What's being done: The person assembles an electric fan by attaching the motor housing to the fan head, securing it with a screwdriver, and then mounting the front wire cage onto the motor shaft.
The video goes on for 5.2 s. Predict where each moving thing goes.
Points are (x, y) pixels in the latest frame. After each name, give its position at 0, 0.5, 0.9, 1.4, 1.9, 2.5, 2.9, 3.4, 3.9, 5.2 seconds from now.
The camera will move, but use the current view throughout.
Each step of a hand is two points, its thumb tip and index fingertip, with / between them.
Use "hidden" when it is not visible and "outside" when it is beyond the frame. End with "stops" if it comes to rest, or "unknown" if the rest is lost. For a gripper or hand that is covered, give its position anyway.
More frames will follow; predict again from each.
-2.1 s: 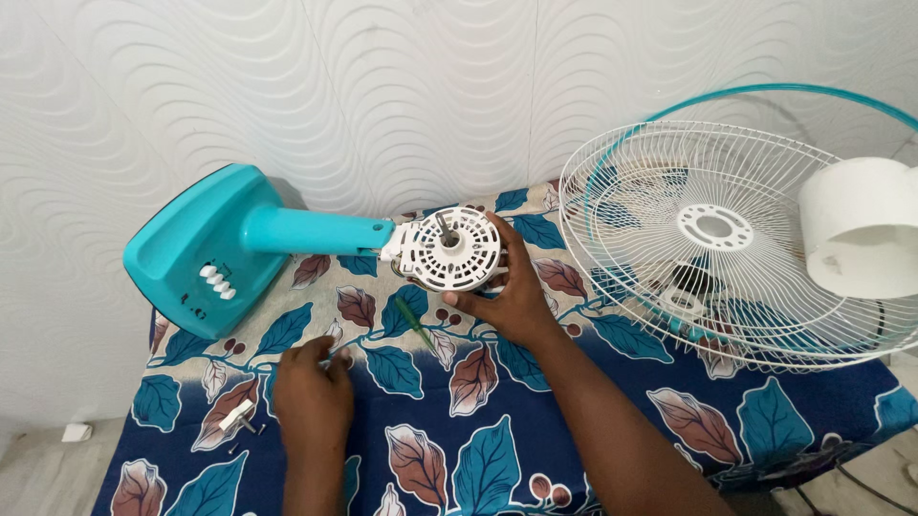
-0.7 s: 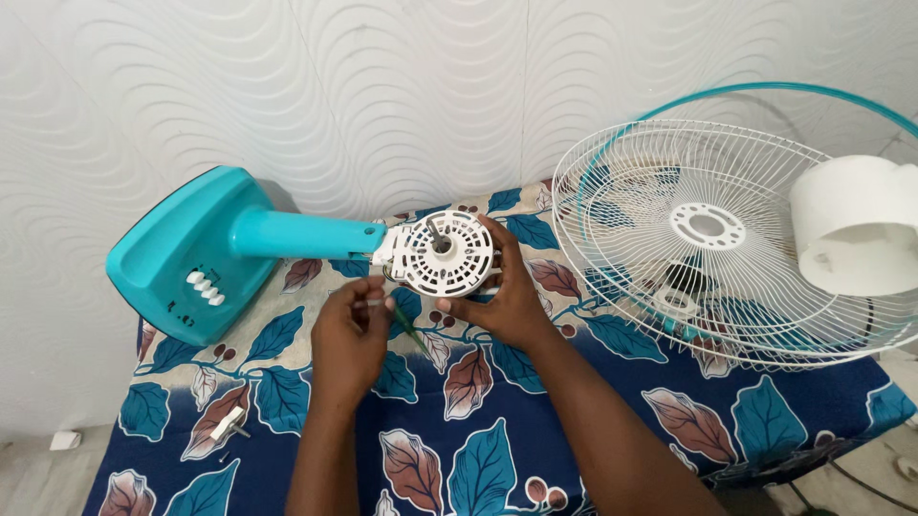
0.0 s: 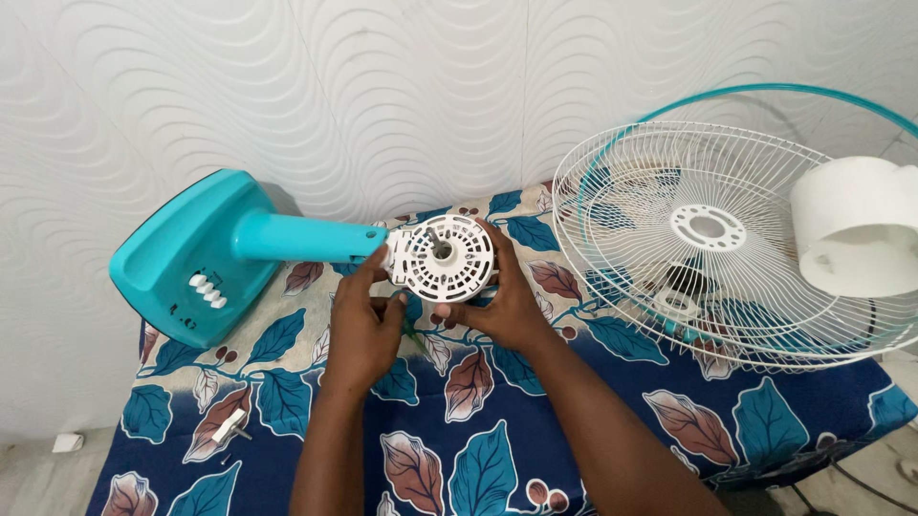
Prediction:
green screwdriver: (412, 334) (412, 334) (412, 334) (412, 334) (412, 334) (412, 334) (412, 334) hidden hidden (363, 255)
left hand: (401, 297)/(382, 249) (399, 301)/(385, 261) (401, 307)/(390, 276) (391, 305)/(384, 283) (413, 273)/(415, 261) (416, 277)/(421, 260) (415, 271)/(411, 261) (412, 278)/(420, 261) (412, 281)/(422, 262) (368, 250)/(347, 235)

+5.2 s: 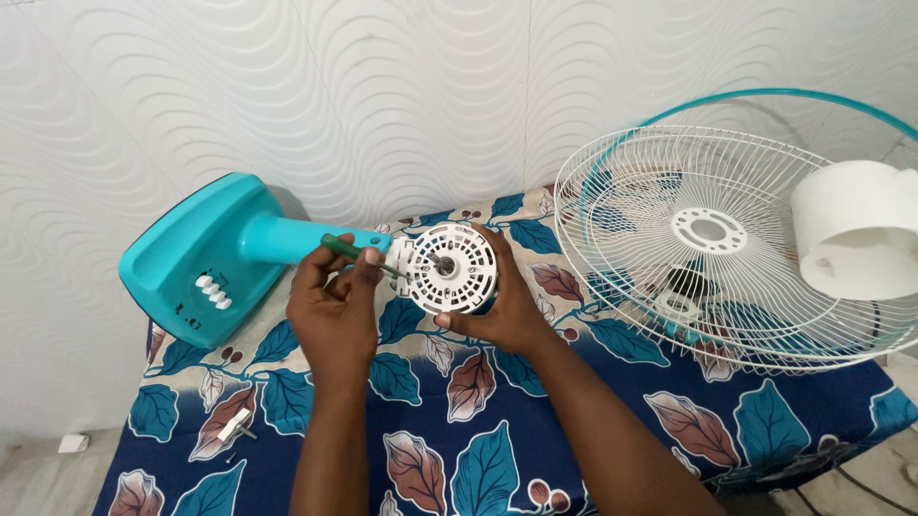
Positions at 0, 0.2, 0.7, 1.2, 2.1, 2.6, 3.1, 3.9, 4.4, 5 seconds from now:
green screwdriver: (366, 258) (379, 250) (391, 250) (397, 246) (401, 248) (405, 249) (408, 248) (404, 242) stops
left hand: (370, 253)/(350, 237) (386, 248)/(369, 233) (399, 253)/(383, 236) (411, 248)/(390, 239) (392, 241)/(387, 211) (391, 238)/(390, 213) (399, 238)/(389, 207) (421, 243)/(399, 212) (407, 236)/(397, 202) (391, 228)/(387, 196)

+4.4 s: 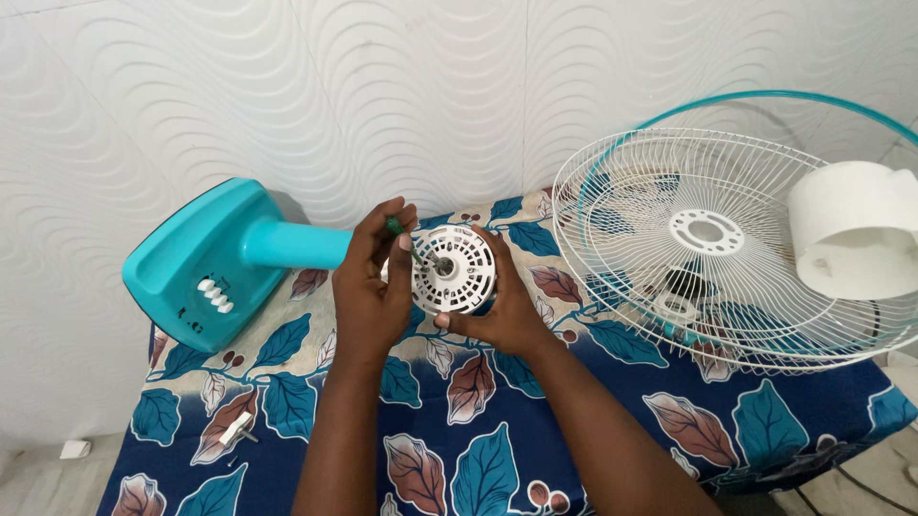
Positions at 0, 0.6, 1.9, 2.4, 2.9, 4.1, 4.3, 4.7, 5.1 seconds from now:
green screwdriver: (406, 242) (401, 242) (407, 247) (402, 243) (304, 334) (348, 356) (403, 317) (415, 299) (416, 295)
left hand: (407, 237)/(397, 204) (391, 230)/(387, 198) (401, 233)/(392, 202) (391, 234)/(382, 200) (315, 322)/(307, 307) (384, 346)/(373, 351) (441, 310)/(428, 311) (454, 285)/(441, 291) (456, 280)/(441, 286)

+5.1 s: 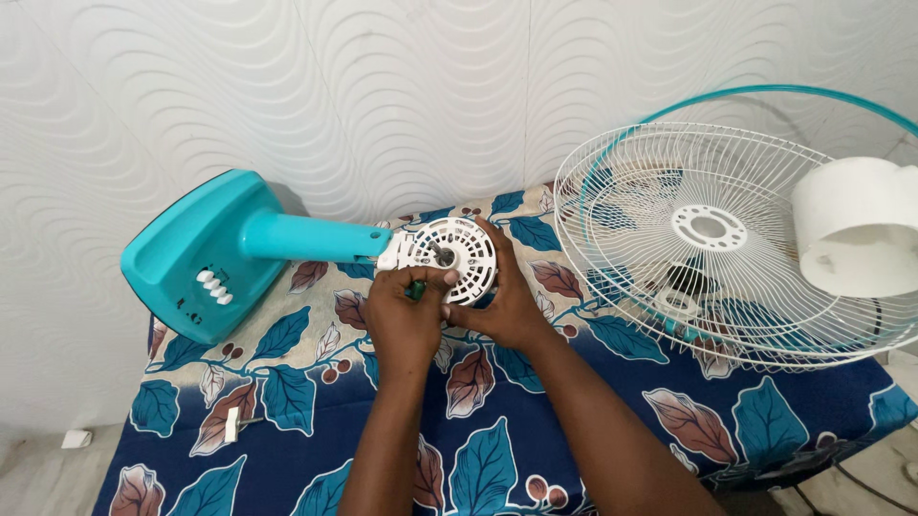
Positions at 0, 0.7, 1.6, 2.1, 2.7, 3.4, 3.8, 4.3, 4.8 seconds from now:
green screwdriver: (416, 290) (413, 290) (415, 290) (410, 294) (404, 284) (410, 274) (408, 268) stops
left hand: (456, 274)/(441, 281) (459, 275)/(433, 287) (453, 278)/(438, 281) (438, 282)/(438, 282) (410, 283)/(418, 257) (409, 271)/(387, 257) (418, 268)/(395, 254) (415, 262)/(388, 259) (417, 260)/(389, 257)

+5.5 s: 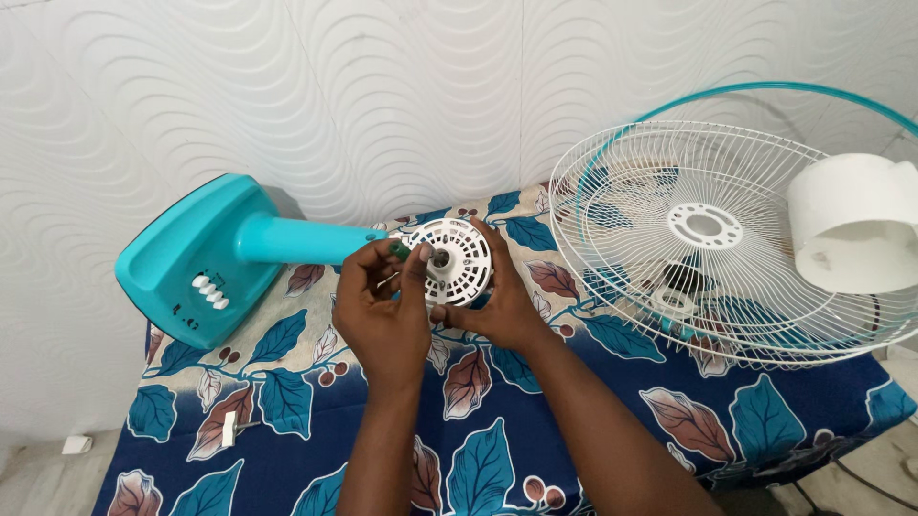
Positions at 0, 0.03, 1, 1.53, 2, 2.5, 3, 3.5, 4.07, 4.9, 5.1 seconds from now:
green screwdriver: (406, 258) (405, 256) (426, 271) (422, 269) (418, 272) (427, 267) (430, 265) (425, 262) (426, 266) (423, 265) (417, 264)
left hand: (422, 251)/(398, 242) (421, 253)/(399, 239) (415, 272)/(412, 247) (425, 269)/(421, 244) (415, 264)/(415, 235) (421, 263)/(422, 237) (424, 266)/(421, 243) (420, 271)/(415, 243) (431, 270)/(418, 248) (414, 265)/(413, 236) (430, 266)/(414, 242)

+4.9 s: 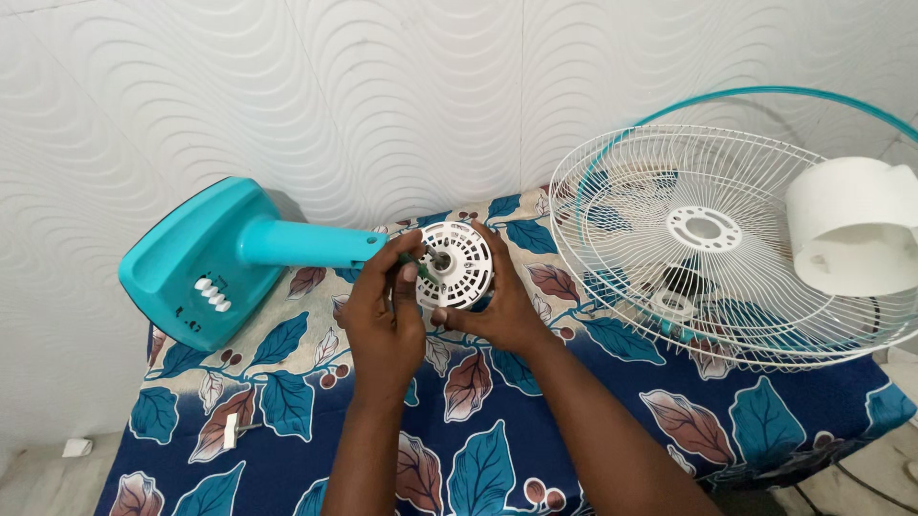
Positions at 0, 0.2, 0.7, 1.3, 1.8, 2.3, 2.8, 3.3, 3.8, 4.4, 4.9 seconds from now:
green screwdriver: (422, 269) (415, 268) (422, 266) (421, 268) (343, 289) (392, 336) stops
left hand: (413, 267)/(412, 238) (429, 268)/(413, 244) (426, 268)/(420, 238) (423, 268)/(419, 245) (350, 273)/(353, 261) (392, 280)/(395, 288) (362, 302)/(364, 292) (384, 283)/(380, 277) (387, 263)/(351, 268) (379, 260)/(385, 259) (379, 260)/(387, 261)
right hand: (437, 318)/(475, 221) (437, 320)/(475, 222) (437, 321)/(475, 221) (439, 319)/(475, 222) (436, 314)/(472, 223) (434, 318)/(458, 235) (437, 322)/(470, 237) (443, 332)/(467, 240) (469, 314)/(470, 258) (654, 188)/(686, 174) (795, 183)/(854, 195)

